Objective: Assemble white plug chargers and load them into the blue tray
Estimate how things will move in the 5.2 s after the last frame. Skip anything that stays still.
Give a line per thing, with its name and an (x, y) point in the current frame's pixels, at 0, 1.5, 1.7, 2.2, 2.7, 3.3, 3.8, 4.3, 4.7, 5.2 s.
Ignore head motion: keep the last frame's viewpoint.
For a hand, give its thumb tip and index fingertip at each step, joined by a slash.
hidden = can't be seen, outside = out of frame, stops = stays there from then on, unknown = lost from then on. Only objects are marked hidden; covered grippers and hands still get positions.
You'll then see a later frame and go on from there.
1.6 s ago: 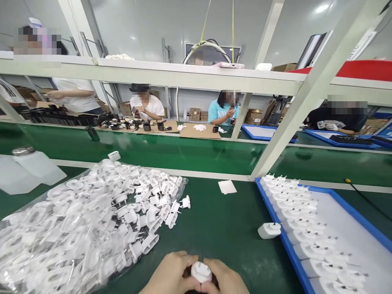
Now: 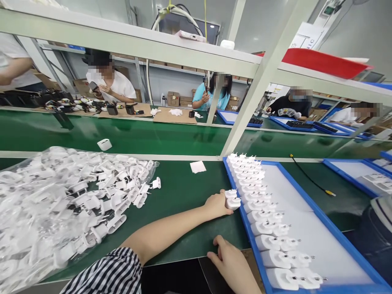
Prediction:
white charger body: (105, 145) (143, 140) (155, 177) (161, 228) (161, 228) (159, 230) (161, 229) (167, 227) (163, 230) (168, 236)
white two-pin plug cap: hidden hidden hidden hidden (164, 211) (162, 225) (163, 224) (167, 225) (163, 227) (164, 222)
left hand: (233, 213)/(225, 194) (145, 147)/(146, 139) (156, 182)/(162, 170) (148, 205)/(148, 196) (157, 219)/(163, 216) (162, 235)/(161, 222) (160, 233)/(162, 220) (161, 236)/(160, 235) (157, 237)/(158, 233) (164, 230)/(165, 236)
right hand: (215, 250)/(213, 248) (188, 217)/(189, 227) (187, 219)/(188, 227) (187, 221)/(188, 229) (171, 216)/(169, 208) (165, 226)/(162, 223) (166, 228)/(162, 219) (172, 224)/(167, 228) (169, 229)/(162, 223) (177, 232)/(168, 236)

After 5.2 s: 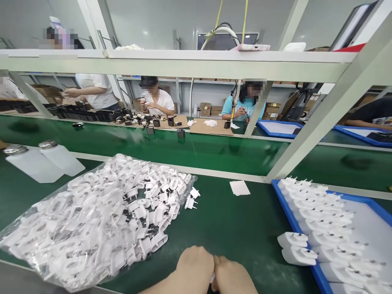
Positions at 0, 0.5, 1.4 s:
white charger body: (213, 278) (208, 263) (298, 276)
white two-pin plug cap: (208, 258) (209, 252) (304, 274)
left hand: (207, 267)/(209, 276) (205, 267)/(208, 250) (291, 281)/(287, 244)
right hand: (225, 279)/(213, 280) (216, 262)/(210, 254) outside

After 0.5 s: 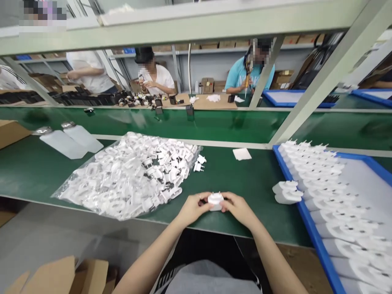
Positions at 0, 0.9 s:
white charger body: (215, 203) (285, 208)
white two-pin plug cap: (216, 197) (291, 207)
left hand: (213, 205)/(215, 196) (280, 212)/(280, 190)
right hand: (221, 202)/(216, 199) (282, 233)/(273, 222)

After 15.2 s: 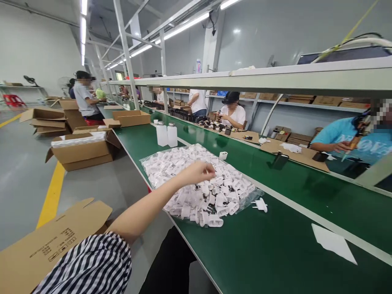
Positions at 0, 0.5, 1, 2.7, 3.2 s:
white charger body: (224, 155) (234, 158) (261, 198) (276, 271) outside
white two-pin plug cap: hidden hidden hidden (281, 274) outside
left hand: (215, 175)/(214, 175) (233, 162)/(231, 153) (253, 203)/(259, 194) unknown

